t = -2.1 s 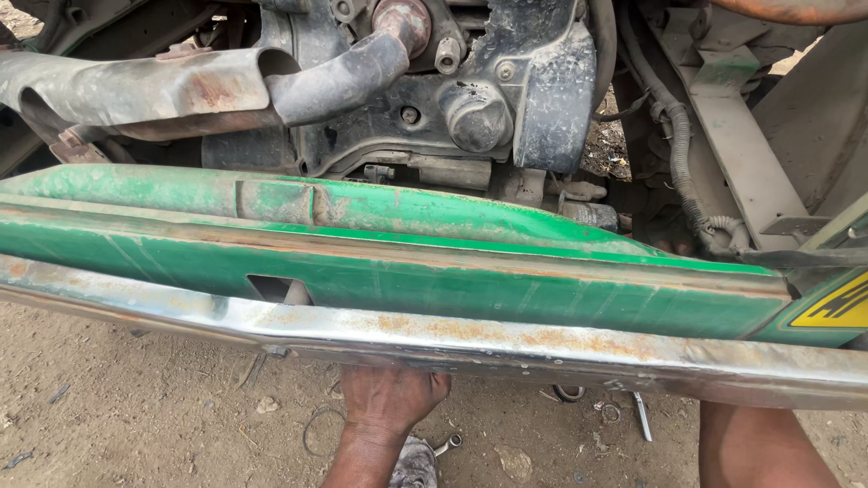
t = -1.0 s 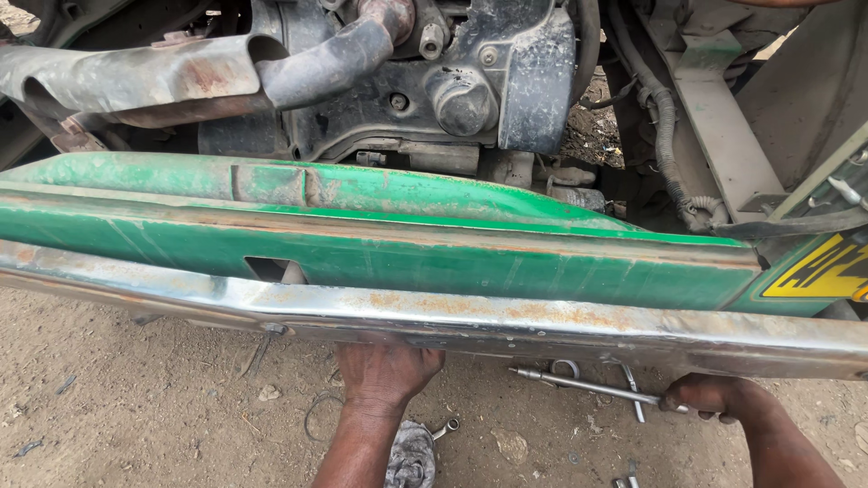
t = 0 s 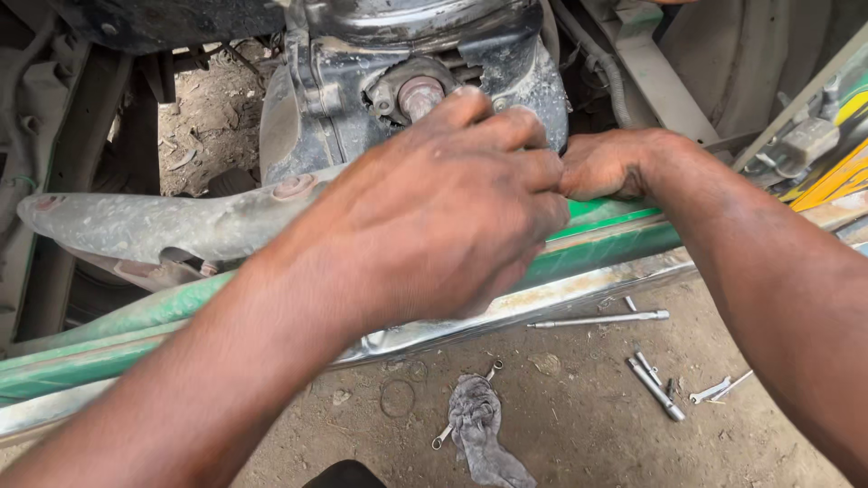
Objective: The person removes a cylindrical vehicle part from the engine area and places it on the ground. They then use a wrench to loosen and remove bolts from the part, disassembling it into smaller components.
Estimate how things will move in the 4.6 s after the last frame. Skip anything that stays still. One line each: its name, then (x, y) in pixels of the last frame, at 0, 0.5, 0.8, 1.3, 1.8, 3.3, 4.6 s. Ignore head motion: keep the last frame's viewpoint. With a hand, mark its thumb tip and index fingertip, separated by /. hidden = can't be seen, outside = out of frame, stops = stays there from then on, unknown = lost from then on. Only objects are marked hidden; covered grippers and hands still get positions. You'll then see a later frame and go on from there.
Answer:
left hand: (531, 243)/(520, 233) (540, 130)/(536, 117) (548, 155)/(535, 145) (520, 145)/(512, 136) (534, 153)/(524, 143) (486, 215)/(478, 211) (503, 209)/(481, 206)
right hand: (533, 200)/(539, 207) (496, 210)/(494, 217) (487, 212)/(485, 215) (502, 224)/(503, 223) (512, 232)/(511, 231) (531, 131)/(517, 163) (546, 120)/(527, 148)

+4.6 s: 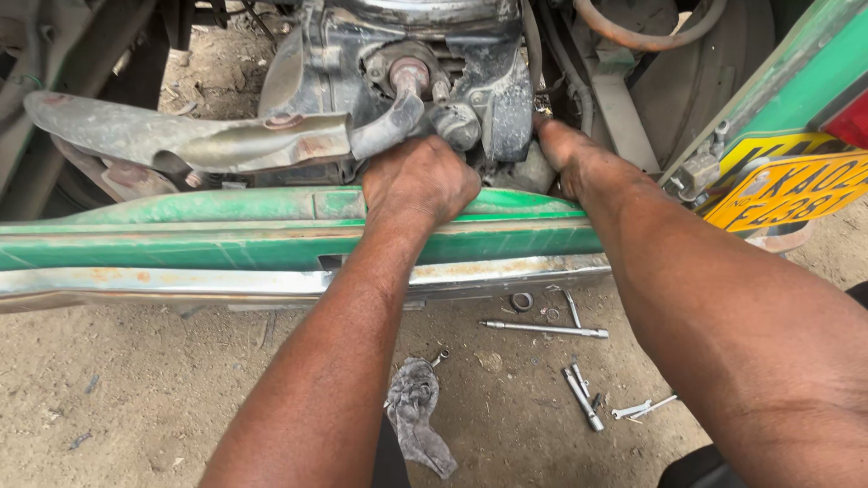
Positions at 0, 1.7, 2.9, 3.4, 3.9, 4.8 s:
black cylindrical starter motor: (526, 172) hidden hidden (474, 390) stops
grey cloth rag: (416, 411) (416, 411) (459, 439) (567, 273) (560, 292) (495, 438)
left hand: (453, 179)/(438, 175) (460, 161)/(436, 160) unknown

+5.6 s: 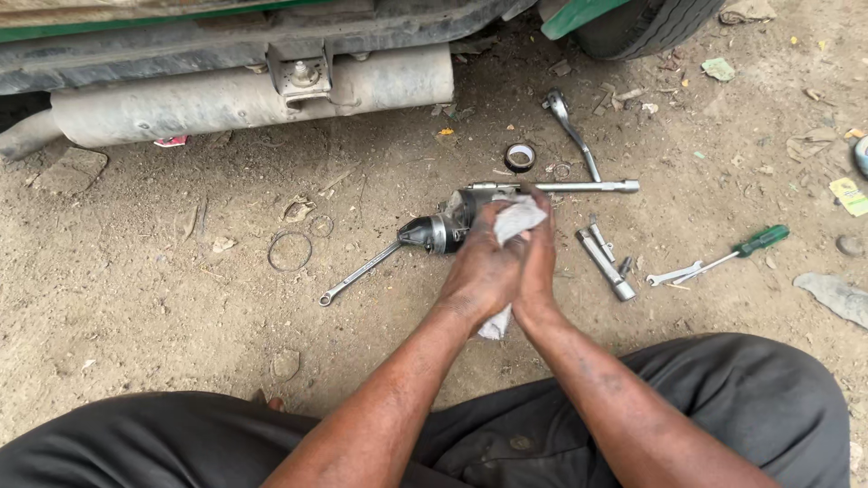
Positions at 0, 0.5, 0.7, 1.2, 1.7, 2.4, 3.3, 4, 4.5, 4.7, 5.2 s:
black cylindrical starter motor: (450, 224) (450, 224) (450, 224) (438, 214) (320, 309) (340, 298) (357, 281) (389, 298) (391, 278) (389, 293) (369, 303)
grey cloth rag: (510, 251) (428, 234) (401, 242) (247, 279) (258, 269) stops
small socket with bit: (601, 241) (601, 241) (601, 241) (601, 241) (601, 241) (601, 241) (601, 241) (624, 241) (545, 208) (514, 242) (505, 259)
left hand: (510, 231)/(502, 213) (437, 192)/(418, 182) (402, 207)/(370, 185) (338, 244)/(295, 201) (316, 213)/(294, 180) (386, 326)/(389, 255) (356, 339)/(366, 251) (393, 338)/(394, 270) (391, 324)/(377, 254) (373, 342)/(382, 268) (484, 360)/(478, 292)
right hand: (519, 205)/(523, 179) (429, 275)/(448, 182) (398, 302)/(388, 241) (501, 225)/(491, 159) (414, 301)/(395, 231) (696, 257)/(712, 262) (675, 227)/(678, 216) (614, 221)/(630, 218) (556, 214)/(548, 202) (534, 241)/(525, 236) (498, 271)/(491, 272)

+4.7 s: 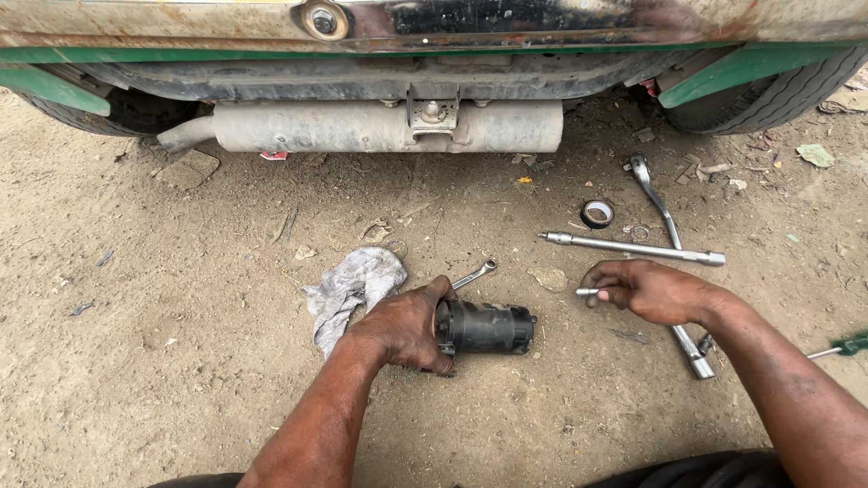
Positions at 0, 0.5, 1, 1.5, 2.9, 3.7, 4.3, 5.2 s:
black cylindrical starter motor: (468, 329) (451, 337) (451, 337) (478, 333) (509, 317) (462, 333) (438, 342) (468, 334)
long offset ring spanner: (467, 279) (467, 279) (467, 279) (467, 279) (467, 279) (467, 279) (384, 299) (536, 228)
small socket with bit: (590, 291) (573, 307) (557, 322) (593, 322) (546, 295) (500, 303) (497, 308) (489, 320)
left hand: (442, 377)/(451, 305) (580, 404)/(559, 337) (519, 359)/(530, 314) (506, 318)/(513, 285) (500, 377)/(485, 300) (518, 332)/(510, 283) (513, 324)/(506, 297) (518, 333)/(514, 301)
right hand: (598, 293)/(586, 287) (561, 319)/(551, 319) (567, 304)/(559, 290) (583, 304)/(574, 294) (553, 295)/(541, 287) (526, 294)/(523, 296) (441, 299)/(433, 292) (543, 209)/(552, 208)

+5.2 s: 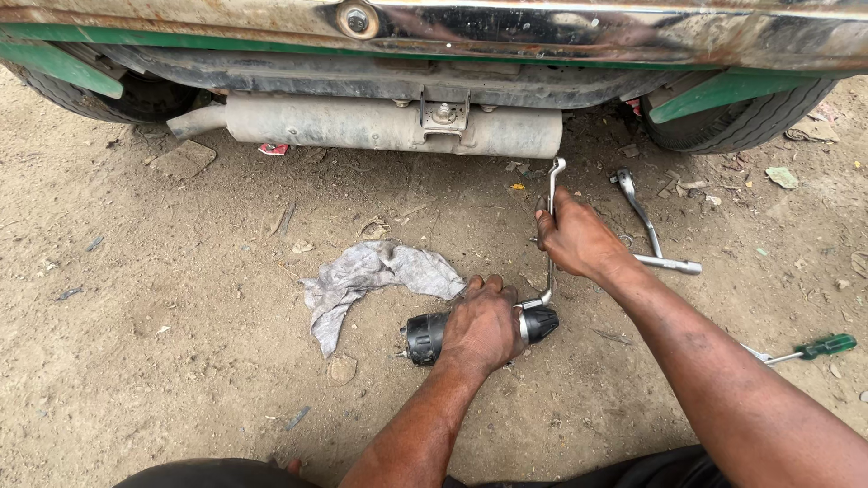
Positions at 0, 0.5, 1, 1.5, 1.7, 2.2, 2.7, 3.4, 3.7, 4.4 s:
black cylindrical starter motor: (468, 333) (471, 337) (470, 335) (472, 329) (465, 330) (478, 329) stops
long offset ring spanner: (552, 230) (562, 264) (561, 257) (538, 383) (570, 374) (582, 409) stops
small socket with bit: (530, 304) (534, 315) (531, 312) (514, 307) (516, 302) stops
left hand: (515, 334)/(511, 304) (529, 328)/(511, 300) (506, 346)/(506, 331) (510, 324)/(505, 313) (510, 331)/(504, 317) (508, 326)/(505, 307) (507, 316)/(506, 298) (506, 319)/(501, 299) stops
right hand: (543, 218)/(551, 218) (578, 179)/(579, 230) (571, 177)/(573, 225) (510, 438)/(525, 432) (521, 362)/(539, 359) (533, 296)/(538, 308) (527, 307)/(527, 295) (528, 279)/(539, 302) (526, 296)/(527, 300) (521, 281)/(539, 311)

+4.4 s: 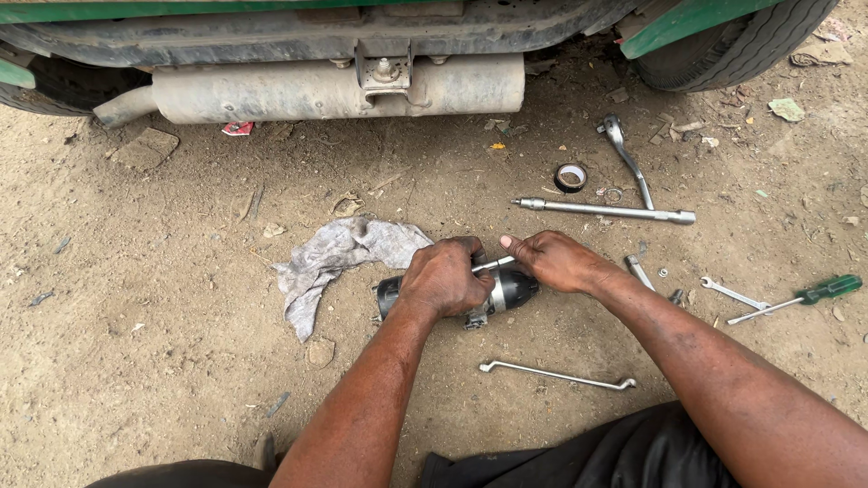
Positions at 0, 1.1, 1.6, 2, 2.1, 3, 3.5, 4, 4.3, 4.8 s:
black cylindrical starter motor: (461, 294) (459, 293) (461, 292) (461, 292) (461, 292) (460, 291) (454, 284) (432, 291) (472, 285) (460, 274)
small socket with bit: (495, 263) (486, 263) (498, 258) (493, 258) (501, 257) (529, 242) (571, 223) (584, 225) (513, 255) (482, 256)
small dark bolt: hidden hidden hidden hidden hidden (533, 275) (560, 249) (599, 329) stops
left hand: (483, 284)/(476, 261) (486, 282)/(481, 261) (486, 284)/(479, 258) (485, 285)/(480, 259) (486, 283)/(478, 257) (471, 258)/(470, 256) (566, 265)/(551, 271) (557, 297)/(543, 262) (462, 341)/(471, 248) (457, 318)/(467, 235)
right hand: (503, 243)/(526, 273) (507, 255)/(520, 260) (512, 247)/(524, 265) (509, 250)/(517, 260) (508, 261)/(508, 253) (530, 221)/(518, 213) (592, 192)/(585, 180) (580, 212)/(578, 201) (538, 249)/(535, 243) (507, 247)/(507, 244)

